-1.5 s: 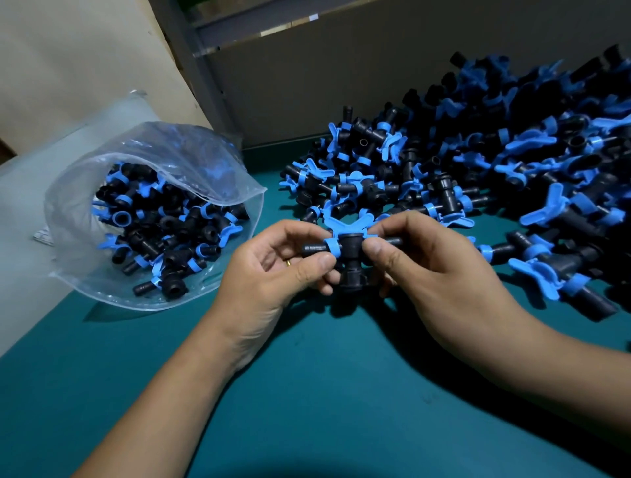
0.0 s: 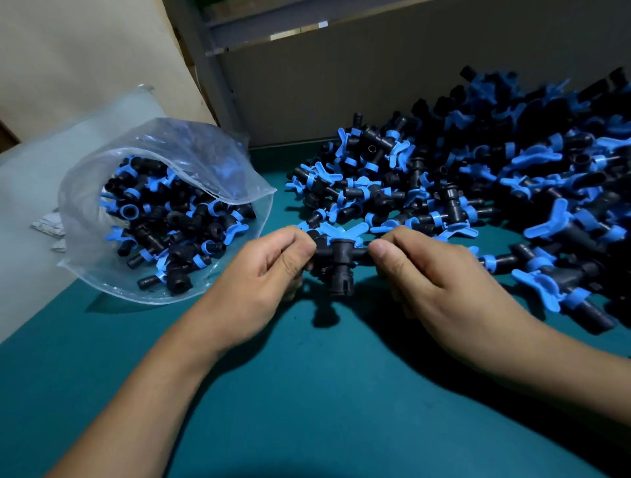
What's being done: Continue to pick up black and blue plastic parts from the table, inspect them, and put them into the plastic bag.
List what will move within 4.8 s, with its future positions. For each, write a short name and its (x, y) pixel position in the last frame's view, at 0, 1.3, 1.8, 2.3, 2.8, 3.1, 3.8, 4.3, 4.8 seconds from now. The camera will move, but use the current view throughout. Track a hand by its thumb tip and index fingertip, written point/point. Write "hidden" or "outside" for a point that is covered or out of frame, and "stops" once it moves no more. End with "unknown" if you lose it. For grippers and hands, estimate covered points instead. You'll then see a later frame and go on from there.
black valve with blue handle: (341, 256) (166, 226) (177, 226) stops
black valve with blue handle: hidden (288, 241) (288, 241) (288, 241) (316, 236) (324, 239) (334, 249) (337, 245) (320, 255)
left hand: (311, 243)/(303, 272) (136, 216)/(155, 237) (148, 236)/(118, 212) (300, 254)/(313, 230) (299, 237)/(295, 235) (300, 246)/(302, 232) (301, 256)/(303, 240) (305, 263)/(305, 241) (288, 233)/(298, 241)
right hand: (378, 242)/(397, 273) (356, 286)/(362, 284) (344, 312)/(349, 302) (355, 290)/(354, 276) (351, 290)/(358, 272) (367, 265)/(370, 215) (368, 258)/(370, 247) (373, 265)/(379, 242) (387, 245)/(389, 230)

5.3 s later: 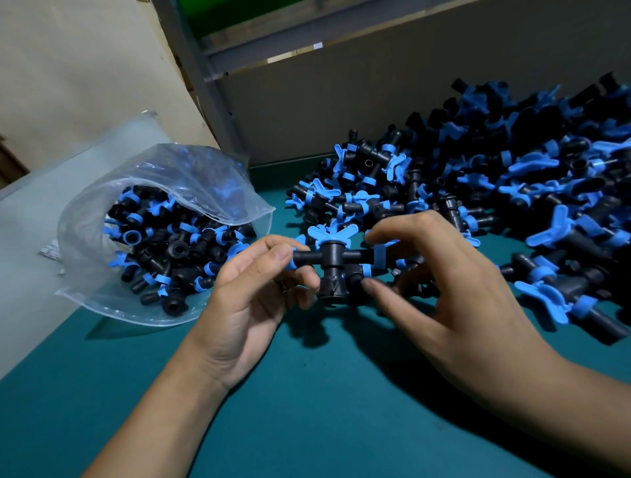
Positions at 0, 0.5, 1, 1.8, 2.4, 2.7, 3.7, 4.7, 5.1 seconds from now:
black valve with blue handle: (333, 260) (349, 265) (352, 264) (345, 266) (352, 276) (361, 272) (343, 272) (149, 243) (150, 246)
black valve with blue handle: (357, 280) (357, 280) (357, 280) (357, 280) (357, 280) (357, 280) (357, 280) (357, 280) (335, 279)
left hand: (290, 253)/(303, 252) (307, 266)/(316, 260) (317, 260)/(327, 259) (322, 280)/(316, 266) (334, 293)/(319, 275) (337, 293)/(324, 281) (314, 267)/(302, 279) (161, 253)/(146, 232) (289, 273)/(309, 257)
right hand: (368, 287)/(369, 247) (379, 271)/(380, 257) (388, 261)/(383, 261) (372, 273)/(375, 248) (355, 302)/(363, 259) (363, 285)/(366, 252) (370, 281)/(367, 271) (394, 311)/(379, 272) (353, 335)/(328, 286)

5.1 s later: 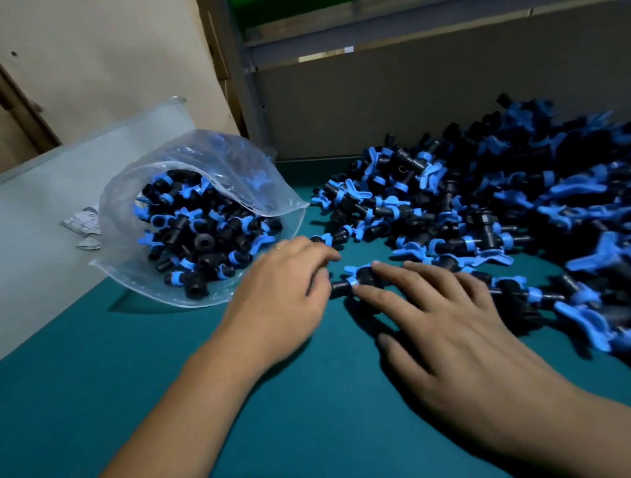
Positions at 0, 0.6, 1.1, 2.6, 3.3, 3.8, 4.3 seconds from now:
black valve with blue handle: (367, 281) (376, 303) (372, 294) (392, 281) (389, 280) (385, 276) (384, 273)
left hand: (318, 270)/(339, 256) (370, 320)/(380, 288) (354, 303)/(367, 291) (356, 272)/(363, 269) (353, 264)/(362, 270) (354, 266)/(360, 270) (352, 262)/(358, 262)
right hand: (381, 339)/(358, 287) (406, 353)/(390, 316) (397, 290)/(409, 296) (420, 292)/(427, 280) (417, 273)/(417, 289) (413, 290)/(414, 276) (412, 283)/(408, 286)

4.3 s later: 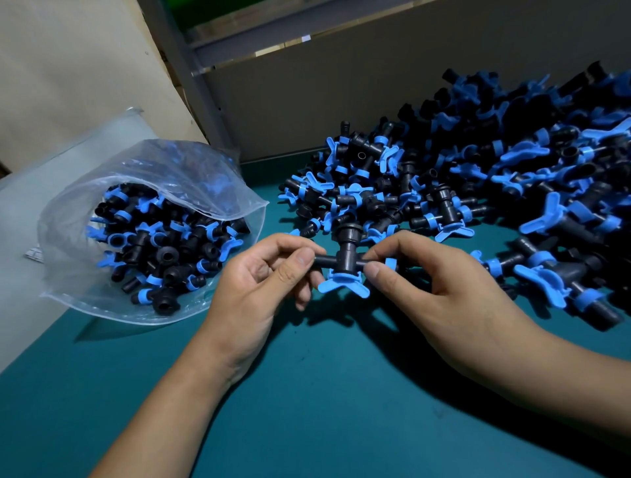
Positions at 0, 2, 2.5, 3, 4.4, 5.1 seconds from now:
black valve with blue handle: (346, 261) hidden hidden hidden (149, 234) (158, 215)

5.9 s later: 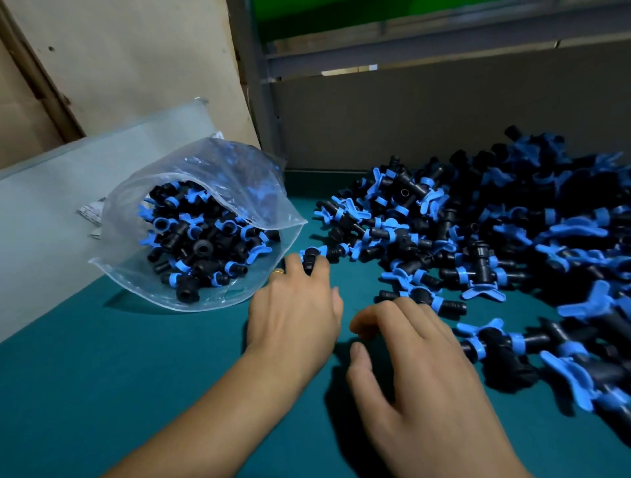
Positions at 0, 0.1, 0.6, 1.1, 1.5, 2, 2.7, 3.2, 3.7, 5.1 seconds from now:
black valve with blue handle: (311, 258) (309, 258) (365, 284) (376, 285) (381, 285) (387, 298) (350, 288) (218, 243) (189, 224) hidden
left hand: (336, 281)/(318, 254) (337, 281)/(322, 260) (377, 292)/(376, 265) (354, 269)/(355, 274) (356, 301)/(356, 294) (362, 303)/(351, 293) (334, 252)/(334, 272) (196, 213)/(197, 238) (172, 214)/(173, 210) (197, 228)/(206, 221)
right hand: (351, 355)/(354, 341) (357, 345)/(358, 335) (384, 304)/(390, 289) (412, 290)/(415, 295) (403, 311)/(411, 296) (410, 318)/(423, 313) (376, 314)/(386, 313) (380, 315)/(377, 309) (391, 326)/(384, 315) (387, 324)/(380, 310)

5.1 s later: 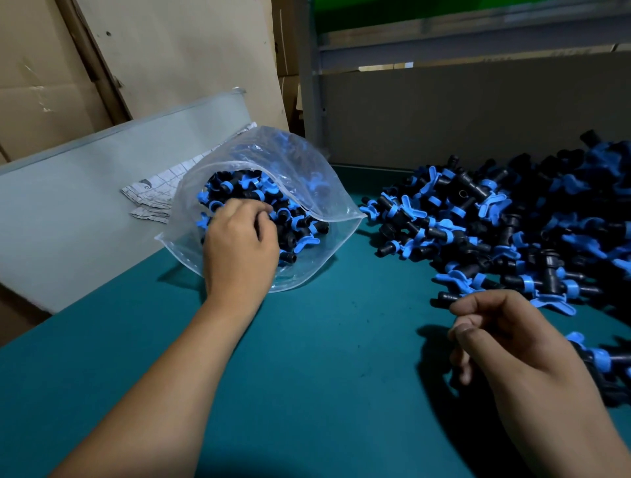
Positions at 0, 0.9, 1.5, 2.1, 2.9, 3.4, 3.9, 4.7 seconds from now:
black valve with blue handle: (456, 300) (456, 300) (463, 320) (449, 302) (432, 297) (429, 311) (256, 216) (255, 216)
left hand: (258, 214)/(265, 208) (291, 233)/(274, 205) (308, 229)/(320, 236) (434, 300)/(427, 285) (399, 295)/(396, 295) (395, 294)/(398, 295) (217, 207)/(227, 218) (243, 202)/(228, 190)
right hand: (455, 326)/(449, 311) (457, 328)/(453, 313) (448, 347)/(461, 335) (448, 324)/(470, 303) (455, 311)/(463, 310) (445, 326)/(462, 315) (425, 341)/(424, 324) (434, 337)/(428, 318)

